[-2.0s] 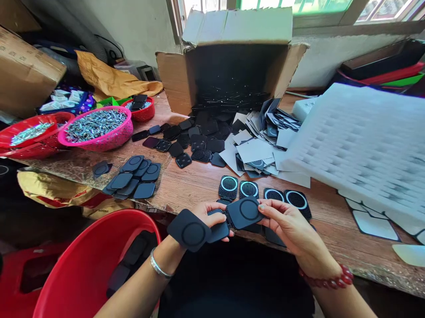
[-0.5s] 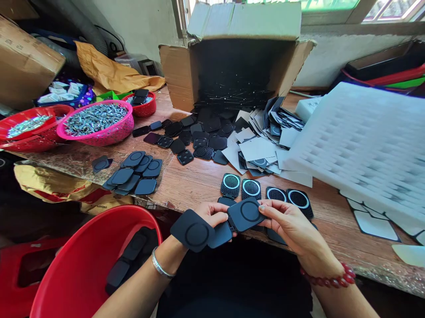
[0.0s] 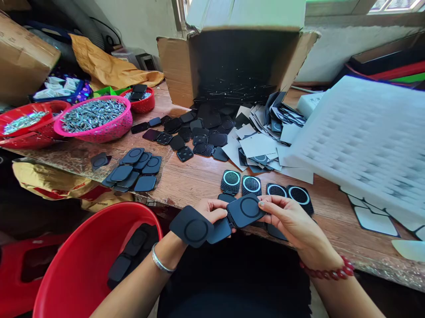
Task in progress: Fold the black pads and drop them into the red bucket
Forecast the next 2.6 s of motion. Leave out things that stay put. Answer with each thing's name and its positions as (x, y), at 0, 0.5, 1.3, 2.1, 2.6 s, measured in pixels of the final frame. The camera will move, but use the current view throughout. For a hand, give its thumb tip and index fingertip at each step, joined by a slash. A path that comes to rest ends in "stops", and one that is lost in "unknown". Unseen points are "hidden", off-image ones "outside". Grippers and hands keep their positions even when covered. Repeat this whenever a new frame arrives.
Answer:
black adhesive cover with ring: (192, 226) (192, 227) (194, 226) (195, 238) (196, 239)
right hand: (258, 202)/(257, 202) (256, 201)/(258, 204) (255, 201)/(258, 205) (259, 201)/(260, 210) (261, 201)/(264, 212)

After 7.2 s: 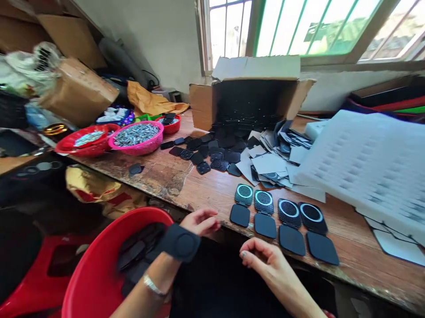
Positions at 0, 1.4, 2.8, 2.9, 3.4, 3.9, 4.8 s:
black hinged charging pad: (242, 205) (242, 203) (236, 231) (236, 231) (235, 231) (234, 231) (234, 228)
black adhesive cover with ring: (180, 243) (257, 197) (248, 221) (249, 221) (248, 221) (247, 221) (244, 217)
left hand: (225, 219)/(220, 213) (249, 215)/(240, 189) (236, 229)/(253, 216) (237, 229)/(254, 216) (238, 227)/(251, 217) (238, 222)/(250, 217) (243, 218)/(252, 211)
right hand: (239, 251)/(241, 258) (271, 201)/(271, 206) (260, 212)/(258, 214) (259, 212)/(258, 214) (256, 212)/(256, 215) (254, 213)/(259, 218) (257, 211)/(260, 221)

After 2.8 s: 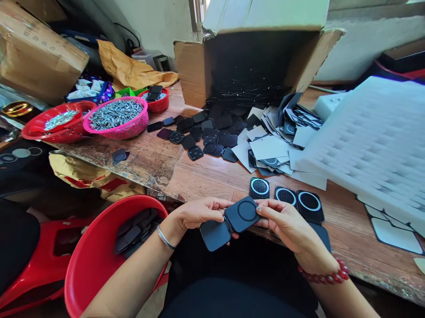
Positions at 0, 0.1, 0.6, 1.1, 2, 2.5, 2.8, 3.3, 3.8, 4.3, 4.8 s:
black hinged charging pad: (228, 226) (228, 226) (226, 226) (226, 226) (226, 222) (228, 224) (231, 223) (226, 226) (160, 169) stops
black hinged charging pad: (260, 194) (260, 194) (260, 194) (260, 194) (260, 194) (260, 194) (260, 194) (260, 194) (260, 194) (260, 194) (247, 199)
black adhesive cover with ring: (242, 215) (243, 214) (242, 215) (241, 215) (238, 211) (240, 213) (243, 211) (235, 213) (165, 159) stops
left hand: (228, 225)/(248, 210) (228, 226)/(249, 210) (230, 224)/(246, 210) (230, 219)/(245, 210) (236, 215)/(247, 204) (239, 218)/(249, 207) (241, 218)/(251, 206) (239, 212)/(245, 213) (156, 156)/(159, 160) (247, 201)/(251, 194) (240, 208)/(247, 192)
right hand: (256, 207)/(253, 207) (255, 207)/(253, 208) (251, 208)/(251, 209) (249, 210)/(254, 212) (252, 206)/(255, 215) (254, 205)/(257, 214) (256, 206)/(263, 214) (235, 189)/(238, 205) (243, 199)/(246, 214) (284, 218)/(279, 219) (295, 195)/(290, 198)

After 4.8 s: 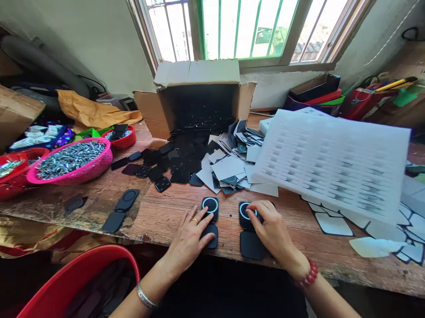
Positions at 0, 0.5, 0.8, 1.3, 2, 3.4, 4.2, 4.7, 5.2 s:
black hinged charging pad: (210, 223) (207, 221) (206, 220) (205, 214) stops
black adhesive cover with ring: hidden hidden hidden (193, 162) (157, 194) (172, 202) (171, 217) (216, 206) (299, 295)
black adhesive cover with ring: hidden hidden hidden (209, 157) (174, 202) (173, 240) (132, 273) (123, 280) (209, 260)
white backing sheet with black border: hidden hidden hidden (210, 158) (178, 195) (184, 209) (189, 233) (193, 226) (264, 259)
left hand: (210, 233)/(214, 215) (206, 233)/(210, 213) (208, 236)/(210, 213) (195, 215)/(198, 216) (170, 209)/(173, 204) (172, 195)/(183, 197) (174, 224)/(176, 225) (177, 232)/(178, 231) (269, 256)/(263, 241)
right hand: (249, 209)/(246, 212) (216, 178)/(219, 174) (220, 181)/(222, 179) (214, 163)/(216, 164) (182, 199)/(176, 182) (191, 254)/(176, 258) (180, 218)/(176, 218) (222, 195)/(226, 201) (296, 259)/(295, 267)

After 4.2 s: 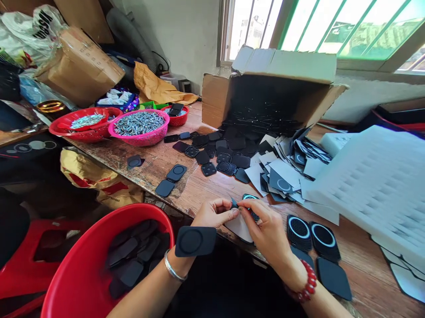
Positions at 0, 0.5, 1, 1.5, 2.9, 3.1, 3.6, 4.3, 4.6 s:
black hinged charging pad: (250, 201) (250, 201) (250, 201) (250, 201) (251, 214) (243, 220) (250, 234) (257, 245) (258, 247)
black adhesive cover with ring: (234, 204) (279, 210) outside outside (285, 210) (278, 218) (274, 232) (278, 240) (278, 243)
black adhesive cover with ring: (196, 241) (191, 244) (271, 262) (265, 274) (232, 263) (213, 242) (209, 237) (213, 246) (214, 246)
white backing sheet with black border: (240, 225) (244, 220) (315, 284) (337, 222) stops
left hand: (244, 213)/(234, 213) (245, 222)/(237, 220) (356, 292)/(332, 269) (327, 259)/(311, 252) (250, 230)/(248, 193) (240, 222)/(238, 197) (253, 227)/(251, 228) (264, 240)/(267, 244) (266, 243)/(272, 245)
right hand: (243, 208)/(238, 207) (294, 202)/(291, 209) (399, 313)/outside outside (295, 214)/(292, 223) (287, 219)/(288, 230) (285, 230)/(287, 241) (291, 238)/(294, 251) (289, 239)/(294, 252)

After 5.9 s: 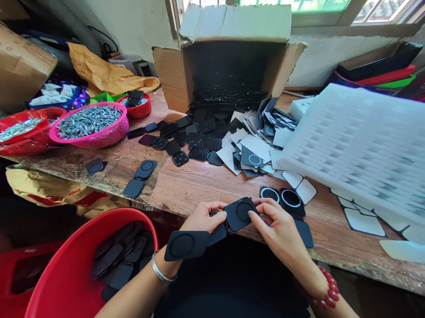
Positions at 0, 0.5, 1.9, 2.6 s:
black hinged charging pad: (225, 225) (226, 226) (141, 179) (141, 179)
black adhesive cover with ring: (240, 214) (240, 215) (147, 169) (147, 169)
black adhesive cover with ring: (186, 246) (186, 251) (115, 205) hidden
left hand: (231, 215)/(238, 214) (231, 217)/(241, 213) (131, 171)/(125, 166) (259, 231)/(269, 218)
right hand: (249, 211)/(252, 221) (249, 211)/(253, 221) (286, 203)/(282, 198) (338, 221)/(319, 215)

